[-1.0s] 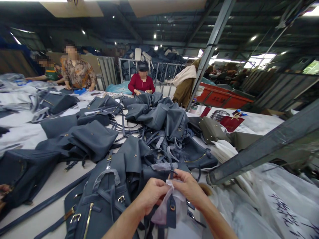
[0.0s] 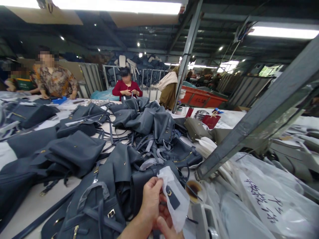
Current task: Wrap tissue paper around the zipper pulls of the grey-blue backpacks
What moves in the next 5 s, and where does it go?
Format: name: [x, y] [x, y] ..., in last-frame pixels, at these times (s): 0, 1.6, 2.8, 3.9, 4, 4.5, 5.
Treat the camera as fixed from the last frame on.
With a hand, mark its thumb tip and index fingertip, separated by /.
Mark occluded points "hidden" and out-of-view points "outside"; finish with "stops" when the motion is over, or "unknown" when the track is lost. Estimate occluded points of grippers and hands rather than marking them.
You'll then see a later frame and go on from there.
grey-blue backpack: [152, 178] [155, 183] [155, 185] [156, 182] [157, 181] [158, 185] [158, 182]
large white tissue sheet: [174, 196] [165, 211] [164, 214] [155, 212] [155, 215] [153, 213] [158, 200]
left hand: [165, 178]/[161, 185] [163, 196]/[168, 184] [170, 194]/[167, 195] [163, 191]/[160, 188] [164, 193]/[159, 189] [165, 194]/[158, 197] [165, 196]/[160, 197]

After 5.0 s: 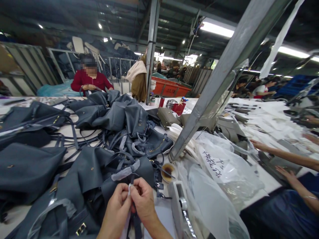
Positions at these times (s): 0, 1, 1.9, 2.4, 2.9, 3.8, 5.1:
grey-blue backpack: [129, 181] [124, 178] [127, 182] [129, 185] [124, 183] [123, 181] [121, 183]
large white tissue sheet: [130, 199] [118, 206] [120, 204] [122, 203] [118, 207] [121, 189] [119, 216]
left hand: [136, 192]/[132, 195] [120, 179]/[123, 191] [122, 180]/[125, 187] [123, 180]/[126, 186] [123, 182]/[127, 189] [123, 194]/[122, 183] [121, 194]/[114, 202]

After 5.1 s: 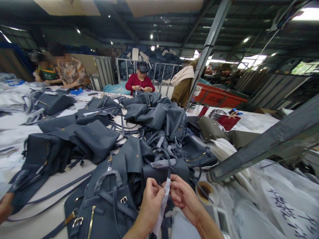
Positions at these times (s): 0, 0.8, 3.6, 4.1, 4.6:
grey-blue backpack: [165, 176] [166, 176] hidden [199, 226] [159, 166]
large white tissue sheet: [162, 204] [167, 197] hidden hidden hidden
right hand: [170, 183]/[168, 179] [164, 188]/[167, 178] unknown

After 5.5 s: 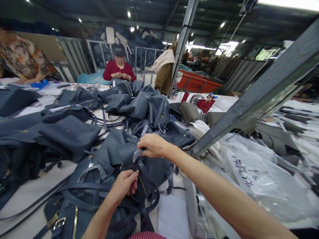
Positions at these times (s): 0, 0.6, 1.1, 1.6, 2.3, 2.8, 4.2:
small white tissue piece: hidden hidden hidden hidden [153, 192] [141, 183] [138, 180]
left hand: [139, 172]/[136, 181] [135, 173]/[135, 173] [133, 171]/[135, 170] [138, 175]/[141, 174] [142, 177]/[139, 178] [141, 182]/[139, 185] [142, 183]/[135, 185]
right hand: [142, 154]/[140, 152] [168, 205]/[165, 189] [176, 188]/[169, 187] [172, 181]/[168, 182] [155, 186]/[158, 191] [141, 180]/[144, 186] [138, 182]/[140, 186]

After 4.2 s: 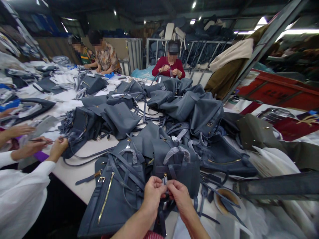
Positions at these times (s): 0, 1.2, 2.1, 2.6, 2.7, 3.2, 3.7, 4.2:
left hand: [168, 186]/[161, 183] [171, 182]/[167, 188] [170, 184]/[165, 185] [170, 186]/[165, 184] [170, 185]/[165, 184] [167, 185]/[165, 188] [163, 187]/[163, 183] [163, 188]/[168, 182]
right hand: [165, 183]/[166, 188] [170, 190]/[168, 190] outside unknown

